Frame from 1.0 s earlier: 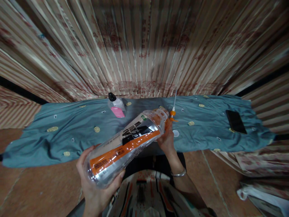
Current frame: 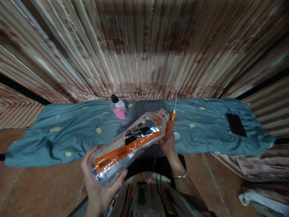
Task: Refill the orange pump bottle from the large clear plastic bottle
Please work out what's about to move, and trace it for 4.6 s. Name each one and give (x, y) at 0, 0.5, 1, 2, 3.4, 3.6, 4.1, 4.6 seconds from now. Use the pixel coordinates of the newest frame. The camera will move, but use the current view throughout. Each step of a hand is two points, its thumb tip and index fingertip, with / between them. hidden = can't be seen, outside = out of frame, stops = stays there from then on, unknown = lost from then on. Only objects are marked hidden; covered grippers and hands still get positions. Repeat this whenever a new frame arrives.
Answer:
left hand: (120, 164)/(97, 148) (122, 164)/(97, 149) (122, 164)/(95, 144) (127, 164)/(99, 144) (121, 160)/(98, 143) stops

